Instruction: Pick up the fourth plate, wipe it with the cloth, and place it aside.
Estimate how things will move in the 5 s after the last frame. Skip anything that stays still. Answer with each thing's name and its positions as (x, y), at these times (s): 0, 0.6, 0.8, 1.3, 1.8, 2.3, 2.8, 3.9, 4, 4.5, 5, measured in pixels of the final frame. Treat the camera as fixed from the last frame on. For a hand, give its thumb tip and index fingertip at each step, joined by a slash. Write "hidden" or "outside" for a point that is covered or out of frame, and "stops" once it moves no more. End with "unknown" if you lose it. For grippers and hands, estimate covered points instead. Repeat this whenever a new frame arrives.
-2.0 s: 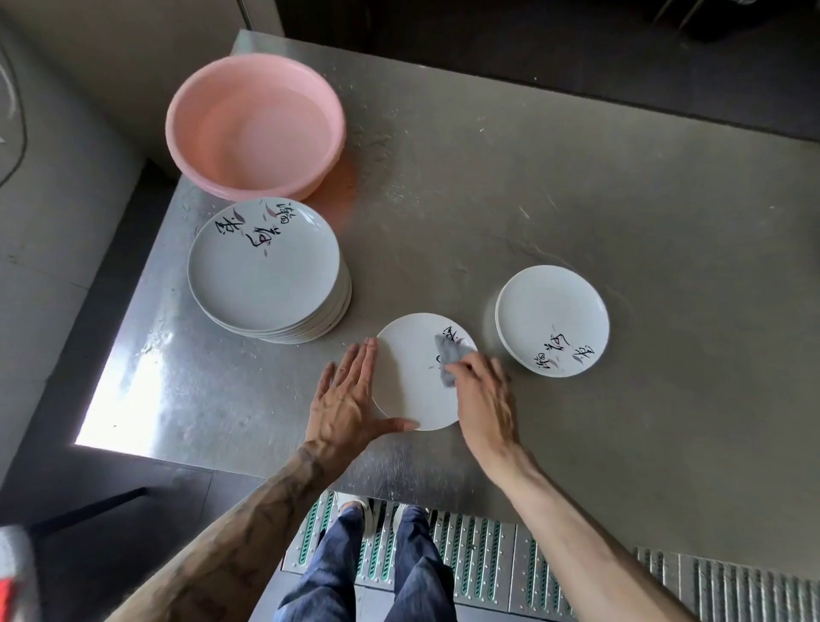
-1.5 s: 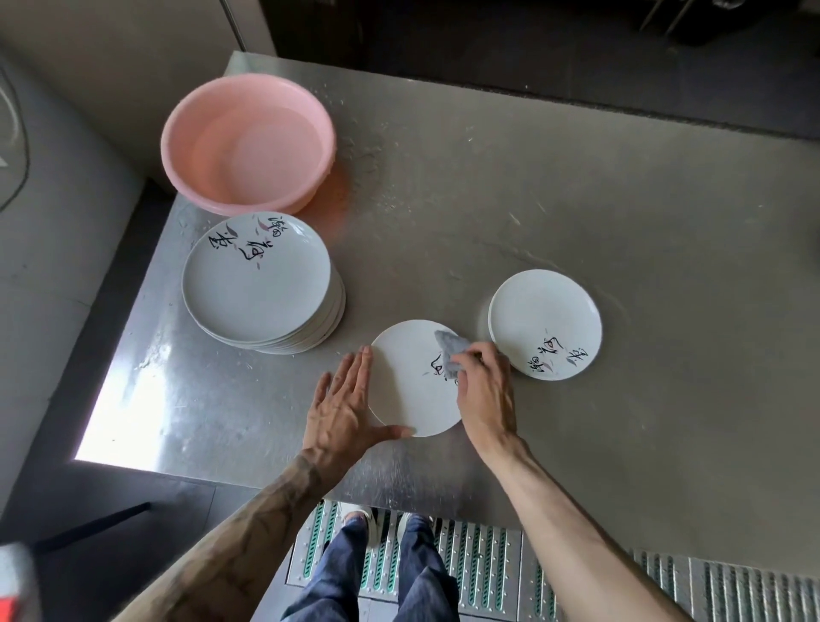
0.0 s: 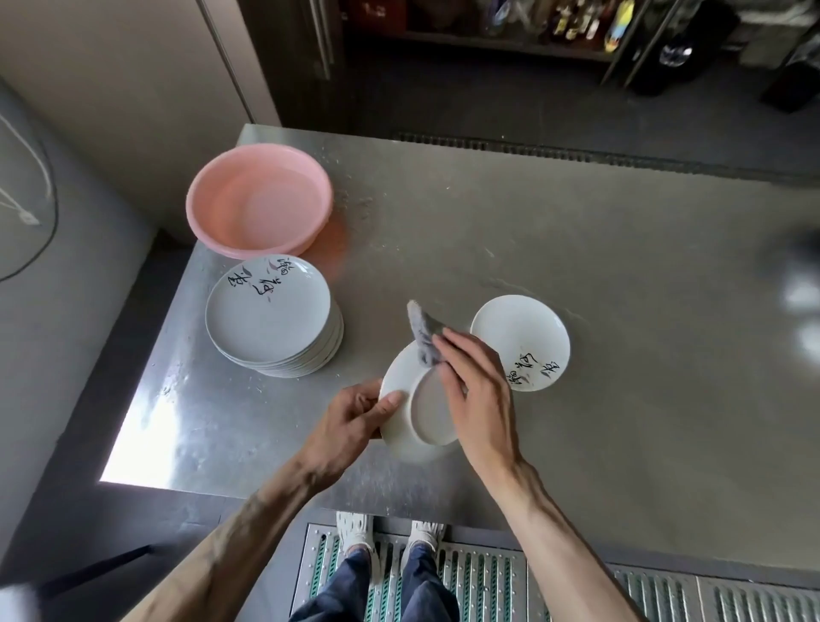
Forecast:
grey cloth: (425, 333) (403, 345) (440, 335) (506, 351) (384, 346) (413, 340) (421, 326) (380, 368) (391, 369) (387, 363) (458, 325)
white plate with calligraphy: (425, 400) (429, 396) (443, 403) (434, 376) (416, 378) (412, 375) (415, 368) (386, 351) (387, 352) (392, 330) (391, 340)
left hand: (403, 391)/(415, 399) (392, 386)/(413, 389) (405, 390)/(425, 390) (386, 374)/(410, 370) (372, 374)/(396, 373) (371, 369)/(396, 372) (373, 362)/(397, 363) (347, 358)/(376, 351) (347, 360)/(377, 353) (355, 360)/(377, 342) (342, 352)/(370, 344)
right hand: (449, 366)/(443, 336) (444, 372)/(420, 338) (466, 367)/(451, 333) (510, 377)/(499, 363) (413, 382)/(391, 347) (432, 382)/(420, 346) (435, 364)/(422, 330) (373, 404)/(374, 383) (390, 397)/(392, 374) (388, 401)/(375, 372) (458, 354)/(462, 328)

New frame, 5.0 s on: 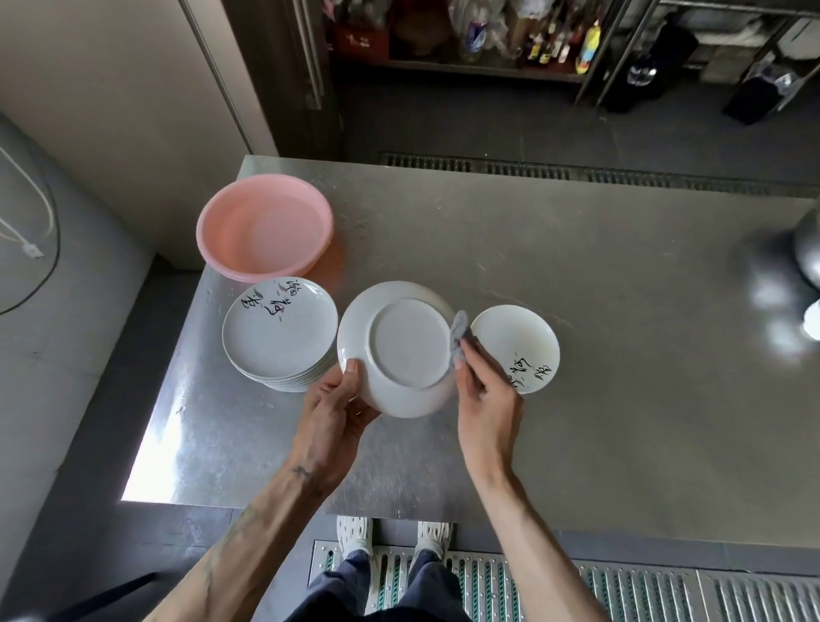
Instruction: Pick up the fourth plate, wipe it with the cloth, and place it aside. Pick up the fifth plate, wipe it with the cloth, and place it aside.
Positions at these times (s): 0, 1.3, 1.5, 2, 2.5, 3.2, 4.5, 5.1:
grey cloth: (459, 333) (493, 350) (511, 361) (554, 367) (563, 356) (512, 341) (419, 317) (434, 376)
white plate with calligraphy: (401, 349) (450, 368) (473, 365) (500, 350) (514, 346) stops
white plate with calligraphy: (279, 327) (279, 327) (279, 327) (279, 327) (279, 327) (279, 327) (365, 344) (416, 408)
left hand: (356, 362)/(381, 354) (429, 374)/(420, 397) (449, 376)/(445, 378) (483, 380)/(480, 344) (494, 383)/(491, 329) (456, 368)/(454, 346) (305, 346)/(305, 330) (375, 403)/(385, 380)
right hand: (460, 359)/(462, 336) (494, 324)/(494, 336) (511, 340)/(513, 333) (546, 360)/(562, 343) (551, 364)/(565, 344) (511, 353)/(510, 332) (427, 338)/(422, 336) (443, 398)/(438, 376)

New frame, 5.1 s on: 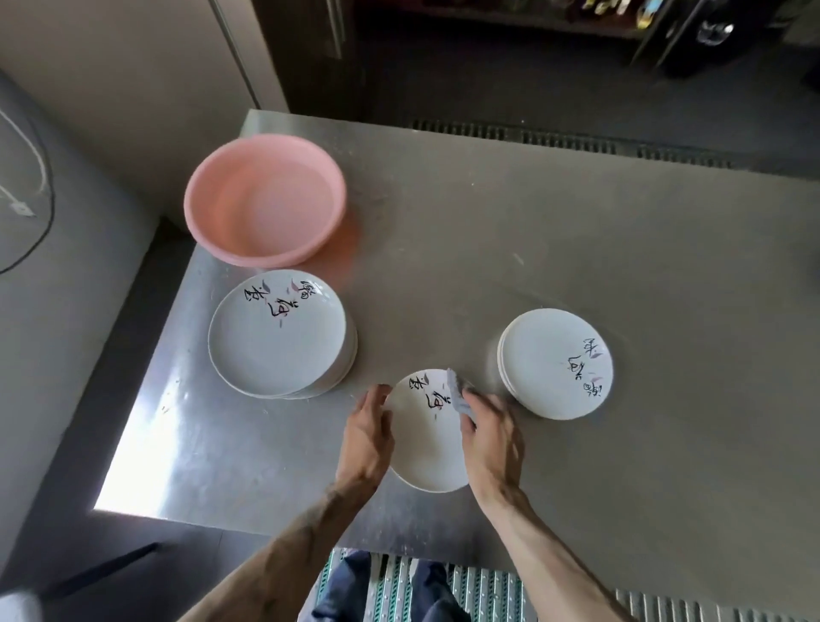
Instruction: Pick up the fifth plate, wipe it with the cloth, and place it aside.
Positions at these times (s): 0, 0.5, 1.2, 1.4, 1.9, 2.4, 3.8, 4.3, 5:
grey cloth: (457, 394) (412, 378) (449, 372) (404, 374) (457, 389) (395, 428) (421, 407) (403, 427) (416, 440)
left hand: (385, 420)/(398, 395) (428, 472)/(384, 383) (428, 472)/(379, 381) (427, 472)/(381, 382) (431, 470)/(382, 381) (417, 458)/(382, 384) (434, 470)/(385, 381) stops
right hand: (466, 422)/(462, 395) (418, 402)/(410, 381) (452, 396)/(453, 377) (407, 394)/(404, 382) (462, 416)/(461, 400) (398, 449)/(392, 437) (432, 427)/(422, 412) (409, 446)/(401, 432) (430, 456)/(419, 445)

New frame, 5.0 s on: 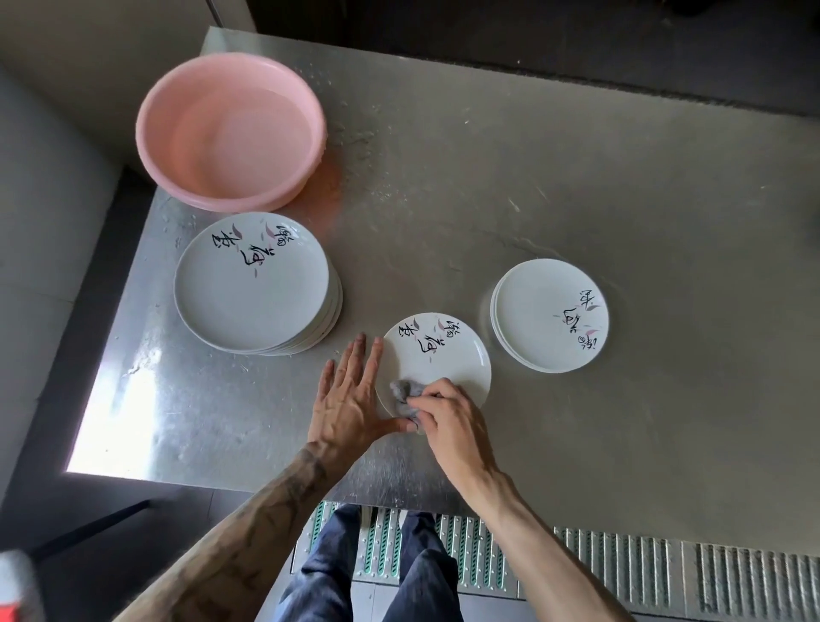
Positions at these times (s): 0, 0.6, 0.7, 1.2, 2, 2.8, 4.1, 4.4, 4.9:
grey cloth: (406, 395) (447, 340) (445, 370) (453, 382) (448, 379) (467, 376) (455, 304) (462, 254) (449, 240)
white plate with calligraphy: (432, 372) (433, 377) (433, 376) (435, 374) (436, 375) (438, 376) (452, 379) (459, 353) (471, 344)
left hand: (422, 426)/(372, 334) (422, 428)/(378, 335) (422, 428)/(378, 335) (424, 426)/(377, 334) (422, 427)/(379, 334) (424, 430)/(379, 335) (424, 374)/(406, 405) (407, 352)/(414, 372) (419, 329)/(429, 361)
right hand: (420, 411)/(409, 400) (460, 368)/(449, 347) (455, 398)/(445, 379) (462, 406)/(455, 391) (461, 402)/(448, 388) (476, 403)/(469, 378) (470, 332)/(462, 311) (494, 293)/(483, 262) (493, 291)/(471, 245)

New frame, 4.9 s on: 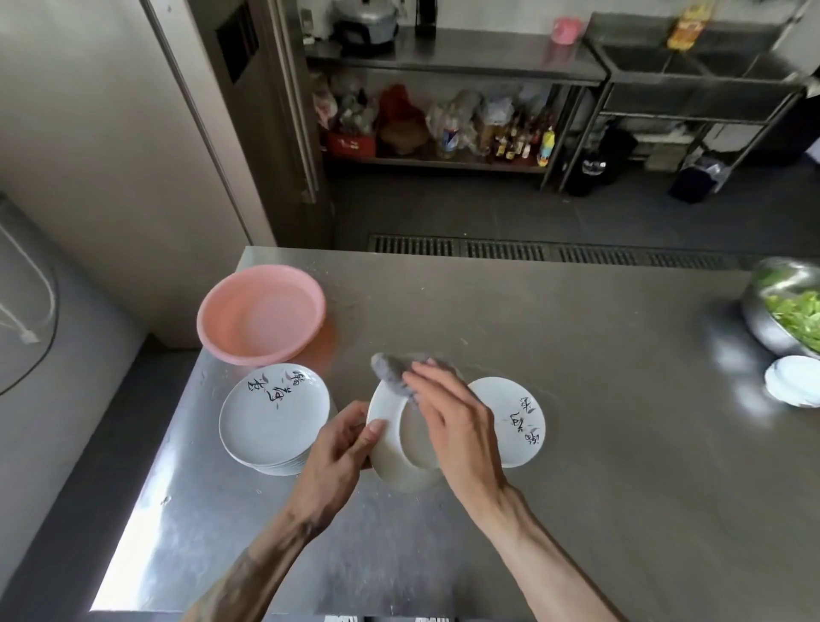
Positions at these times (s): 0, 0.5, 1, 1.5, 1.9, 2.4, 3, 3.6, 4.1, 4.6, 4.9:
grey cloth: (400, 369) (466, 374) (411, 384) (437, 375) (421, 414) (414, 382) (430, 399) (400, 429) (385, 439) (431, 425) (447, 379)
white plate with calligraphy: (415, 425) (418, 428) (409, 428) (413, 440) (405, 436) (406, 432) (401, 420) (395, 405) (390, 403) (394, 409) (415, 435)
left hand: (387, 420)/(392, 435) (371, 428)/(387, 421) (365, 433)/(379, 429) (366, 444)/(382, 439) (361, 443)/(374, 440) (361, 437)/(373, 433) (356, 430)/(369, 427) (361, 423)/(367, 423) (357, 432)/(356, 433) (351, 427)/(366, 424) (373, 441)/(384, 441)
right hand: (427, 395)/(411, 371) (479, 396)/(470, 374) (437, 416)/(428, 387) (459, 403)/(449, 375) (443, 445)/(432, 419) (445, 406)/(431, 381) (456, 428)/(447, 404) (419, 462)/(413, 432) (403, 468)/(396, 444) (440, 459)/(437, 432) (470, 402)/(460, 383)

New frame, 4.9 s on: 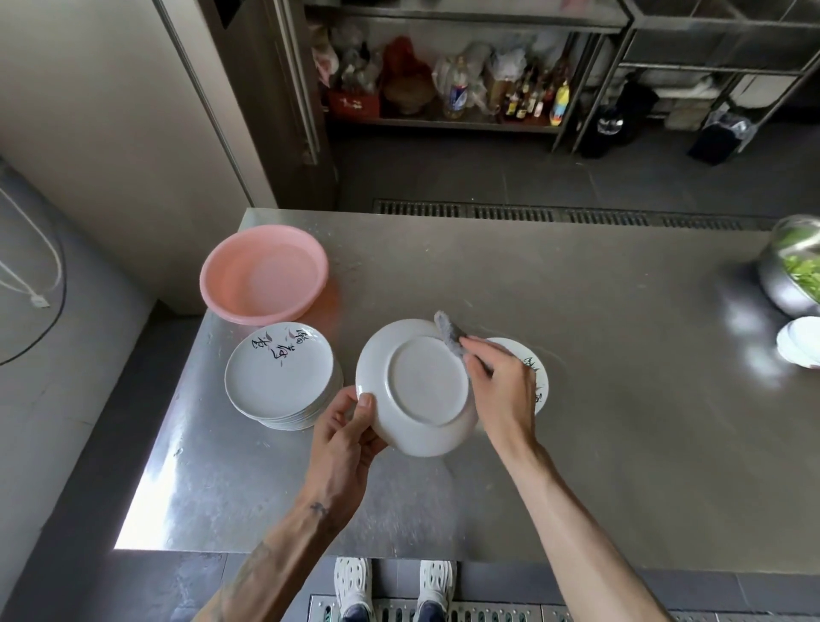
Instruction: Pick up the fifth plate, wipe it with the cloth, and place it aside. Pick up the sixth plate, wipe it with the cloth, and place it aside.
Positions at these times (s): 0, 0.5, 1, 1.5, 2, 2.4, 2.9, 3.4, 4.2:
grey cloth: (450, 333) (396, 335) (500, 378) (535, 391) (553, 390) (552, 392) (462, 357) (328, 340) (443, 387)
white plate with calligraphy: (416, 387) (415, 399) (461, 389) (481, 372) (503, 377) stops
white plate with calligraphy: (279, 369) (279, 369) (279, 369) (279, 369) (279, 369) (279, 369) (279, 369) (280, 371) (396, 413)
left hand: (374, 391)/(385, 393) (381, 396)/(392, 401) (435, 403)/(433, 411) (455, 408)/(451, 359) (487, 417)/(458, 361) (488, 418)/(458, 364) (384, 390)/(385, 375) (235, 386)/(230, 375) (349, 428)/(353, 395)
right hand: (472, 356)/(463, 338) (428, 349)/(413, 333) (492, 356)/(500, 365) (530, 397)/(532, 388) (541, 400)/(550, 386) (557, 399)/(554, 385) (469, 374)/(458, 363) (338, 358)/(327, 349) (452, 408)/(439, 395)

